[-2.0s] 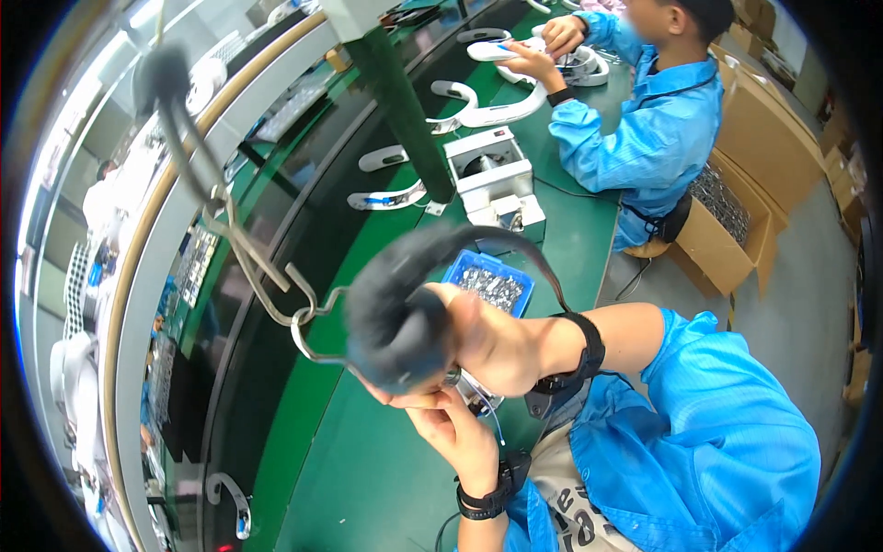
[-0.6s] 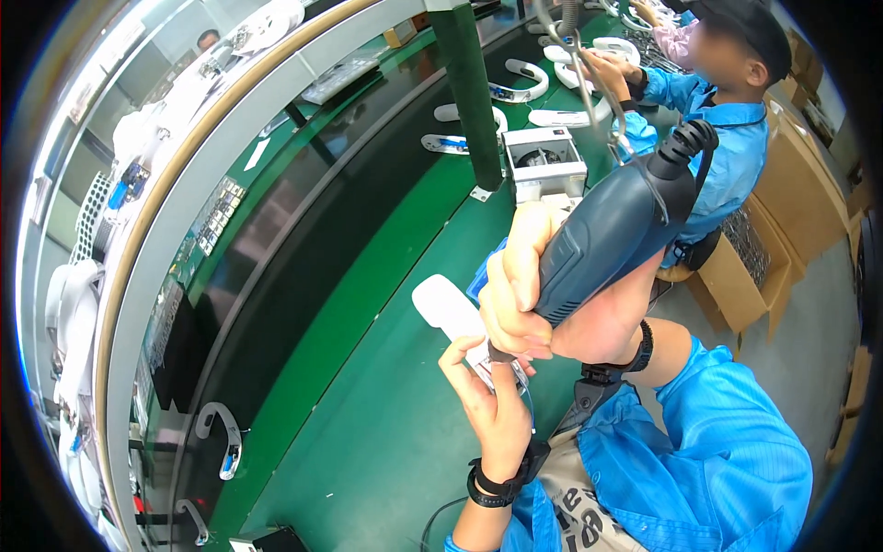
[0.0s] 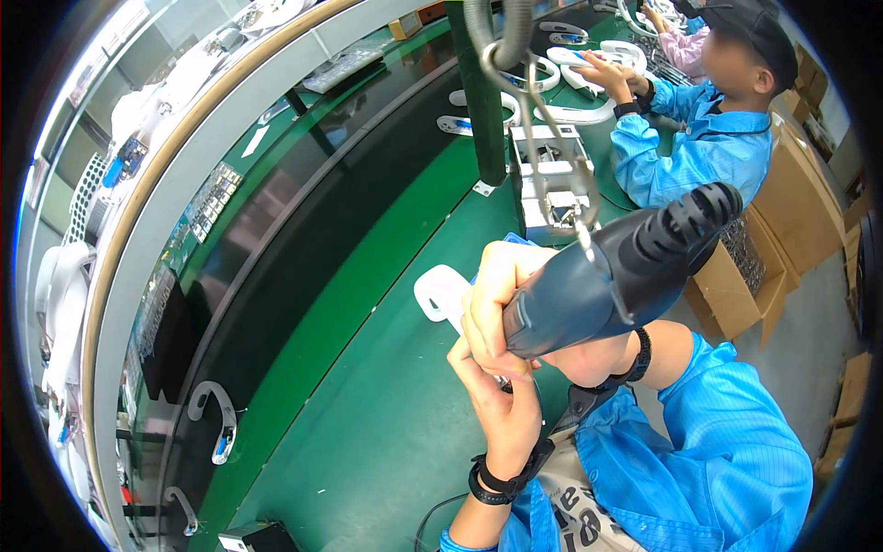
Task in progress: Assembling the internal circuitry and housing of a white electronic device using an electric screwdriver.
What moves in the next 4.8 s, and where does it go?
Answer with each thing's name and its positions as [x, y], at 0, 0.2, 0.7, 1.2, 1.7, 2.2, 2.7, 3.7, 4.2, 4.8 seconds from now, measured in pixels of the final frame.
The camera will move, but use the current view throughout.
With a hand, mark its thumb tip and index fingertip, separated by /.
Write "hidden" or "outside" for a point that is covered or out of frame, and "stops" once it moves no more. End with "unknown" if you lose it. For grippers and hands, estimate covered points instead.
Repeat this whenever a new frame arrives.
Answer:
dark electric screwdriver: [593, 287] [602, 291] [657, 231] [653, 183] [636, 174] [721, 153] [725, 166] [745, 137] [733, 134] [624, 171]
white U-shaped device: [448, 297] [454, 293] [401, 326] [449, 157] stops
left hand: [518, 350]/[473, 326] [519, 355]/[473, 323] [424, 347]/[423, 364] [397, 292]/[400, 280] [570, 359]/[560, 378] [637, 399]/[623, 405] [634, 389]/[626, 387] [606, 337]/[607, 351] [538, 152]/[531, 152] [333, 323]/[344, 342]
right hand: [607, 258]/[520, 354] [614, 258]/[519, 351] [708, 207]/[622, 231] [662, 174]/[605, 207] [624, 163]/[603, 209] [671, 181]/[676, 230] [679, 173]/[685, 212] [691, 171]/[694, 216] [706, 182]/[637, 231] [631, 183]/[576, 193]

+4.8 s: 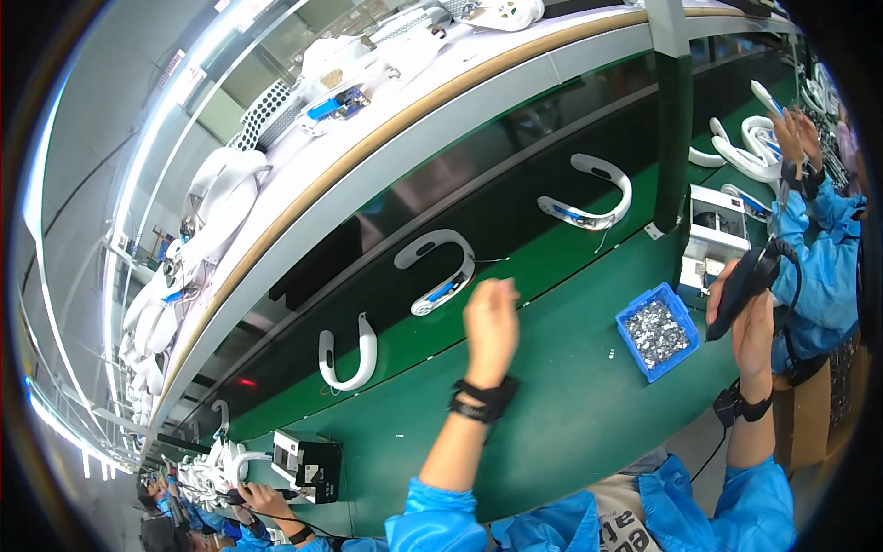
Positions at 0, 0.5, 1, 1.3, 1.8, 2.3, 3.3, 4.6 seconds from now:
dark electric screwdriver: [742, 287] [707, 271] [676, 255] [676, 255] [676, 255] [676, 255] [676, 255] [758, 256]
white U-shaped device: [466, 262] [466, 262] [469, 231] [454, 271] [566, 382] [618, 381] [549, 363] [589, 375]
left hand: [508, 284]/[509, 300] [428, 306]/[426, 303] [494, 230]/[489, 234] [428, 245]/[431, 242] [534, 408]/[516, 382] [555, 410]/[540, 374] [566, 401]/[572, 371] [549, 404]/[552, 387]
right hand: [762, 289]/[723, 273] [674, 317]/[682, 292] [661, 348]/[663, 330] [652, 341]/[653, 328] [647, 339]/[650, 333] [657, 342]/[657, 337] [578, 403]/[586, 393] [742, 249]/[730, 247]

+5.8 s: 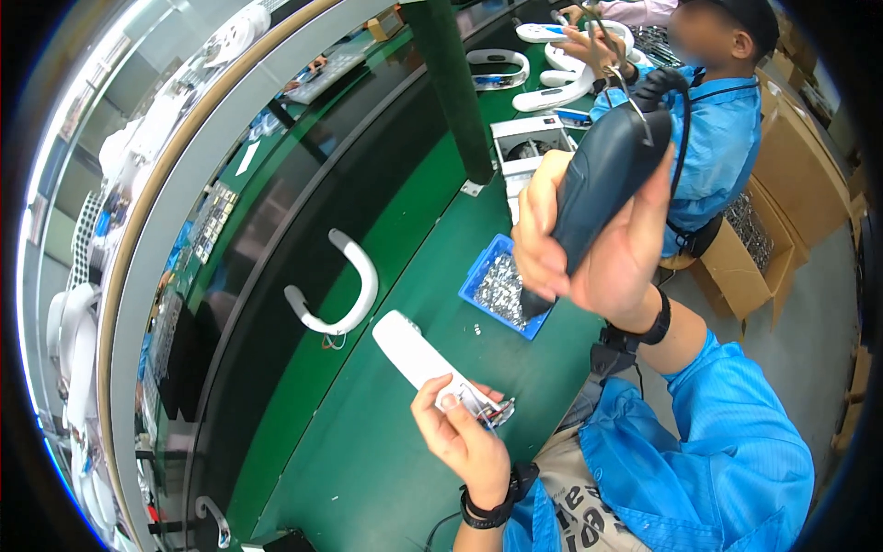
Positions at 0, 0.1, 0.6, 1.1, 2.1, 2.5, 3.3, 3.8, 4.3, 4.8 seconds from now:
dark electric screwdriver: [596, 193] [583, 230] [447, 349] [449, 362] [573, 152] [548, 152] [520, 321] [482, 364] [399, 392] [527, 275]
white U-shaped device: [421, 362] [421, 360] [392, 352] [382, 341] [420, 358] [420, 360] [423, 355] [406, 351] [469, 402] [387, 378]
left hand: [448, 395]/[443, 377] [447, 394]/[443, 376] [445, 402]/[439, 382] [451, 404]/[448, 386] [447, 390]/[444, 370] [448, 394]/[441, 373] [471, 393]/[449, 369] [473, 396]/[444, 376] [453, 413]/[427, 364] [380, 421]/[389, 375]
right hand: [685, 149]/[549, 221] [692, 180]/[503, 294] [570, 250]/[381, 395] [507, 346]/[398, 406] [633, 130]/[540, 162] [583, 126]/[522, 162] [668, 281]/[448, 372] [501, 381]/[418, 405] [488, 432]/[388, 425] [524, 295]/[490, 254]

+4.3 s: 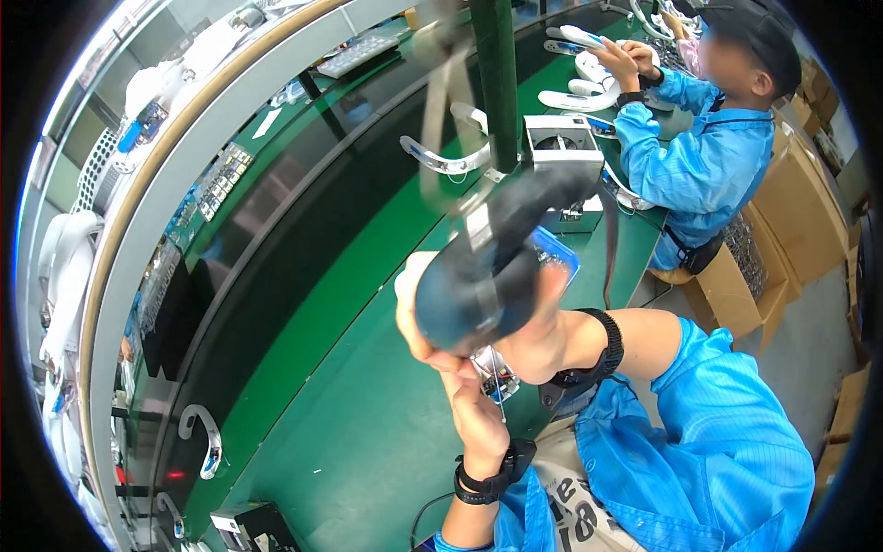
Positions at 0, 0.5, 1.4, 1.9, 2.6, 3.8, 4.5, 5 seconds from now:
dark electric screwdriver: [479, 283] [565, 237] [526, 196] stops
white U-shaped device: [486, 366] [411, 327] [403, 317] [401, 320] [399, 320] [378, 351] [284, 253] [403, 197]
white U-shaped device: [212, 432] [212, 432] [212, 432] [212, 432] [212, 432] [212, 432] [212, 432] [246, 314]
left hand: [470, 373]/[445, 326] [400, 369]/[412, 326] [393, 373]/[420, 326] [411, 385]/[411, 327] [434, 388]/[410, 334] [408, 394]/[378, 355] [303, 268]/[282, 268] [257, 314]/[263, 322]
right hand: [589, 294]/[435, 347] [562, 249]/[530, 214] [457, 411]/[460, 417] [469, 368]/[465, 359] [473, 368]/[463, 363] [473, 375]/[443, 339] [513, 384]/[503, 380] [546, 317]/[538, 308]

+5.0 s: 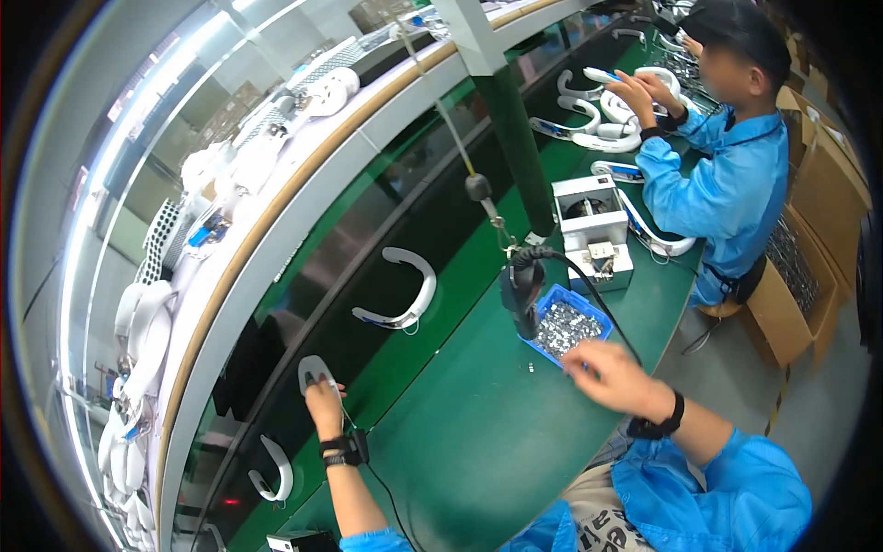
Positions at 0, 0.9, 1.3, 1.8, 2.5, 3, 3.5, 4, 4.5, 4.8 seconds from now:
dark electric screwdriver: [521, 290] [521, 290] [521, 290] [521, 290] [521, 290] [569, 229] [593, 210] [603, 260] [527, 421] [509, 407]
white U-shaped device: [319, 379] [442, 436] [463, 437] [472, 439] [458, 437] [478, 423] [471, 414] [485, 414] [459, 401] [451, 396]
left hand: [326, 374]/[332, 380] [457, 445]/[438, 415] [481, 434]/[457, 397] [484, 439]/[467, 394] [482, 443]/[463, 413] [486, 449]/[472, 425] [485, 451]/[468, 426] [501, 439]/[490, 413] [501, 438]/[490, 421] [502, 442]/[480, 414]
right hand: [574, 369]/[567, 362] [566, 346]/[562, 342] [572, 340]/[566, 335] [548, 405]/[544, 399] [546, 411]/[532, 397] [538, 253]/[535, 231] [616, 195]/[568, 215] [668, 211]/[563, 267] [614, 386]/[454, 434] [580, 388]/[462, 440]

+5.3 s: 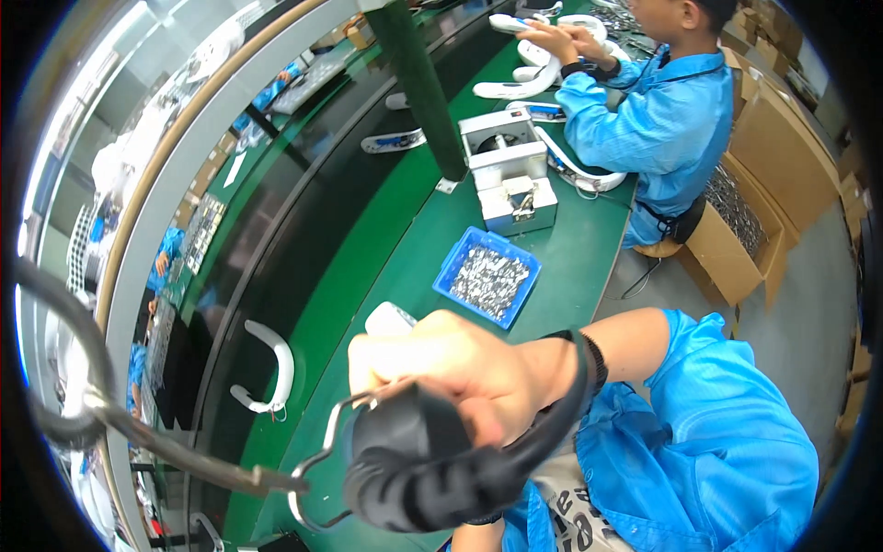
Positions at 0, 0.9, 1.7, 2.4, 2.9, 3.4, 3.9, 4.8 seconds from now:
dark electric screwdriver: [414, 448] [519, 145] [566, 282] [475, 359] [572, 273] [453, 185] stops
white U-shaped device: [390, 324] [420, 357] [423, 348] [395, 331] [385, 395] [373, 390] [371, 389] [378, 370]
left hand: [456, 400]/[441, 386] [455, 389]/[429, 367] [470, 380]/[442, 355] [470, 394]/[429, 364] [369, 435]/[393, 399] [371, 428]/[380, 387] [377, 423]/[385, 386] [428, 408]/[389, 375]
right hand: [464, 458]/[386, 403] [551, 123]/[498, 157] [674, 281]/[470, 357] [499, 400]/[410, 412] [623, 290]/[503, 262] [496, 399]/[492, 390] [482, 428]/[478, 421] [450, 406]/[440, 401]

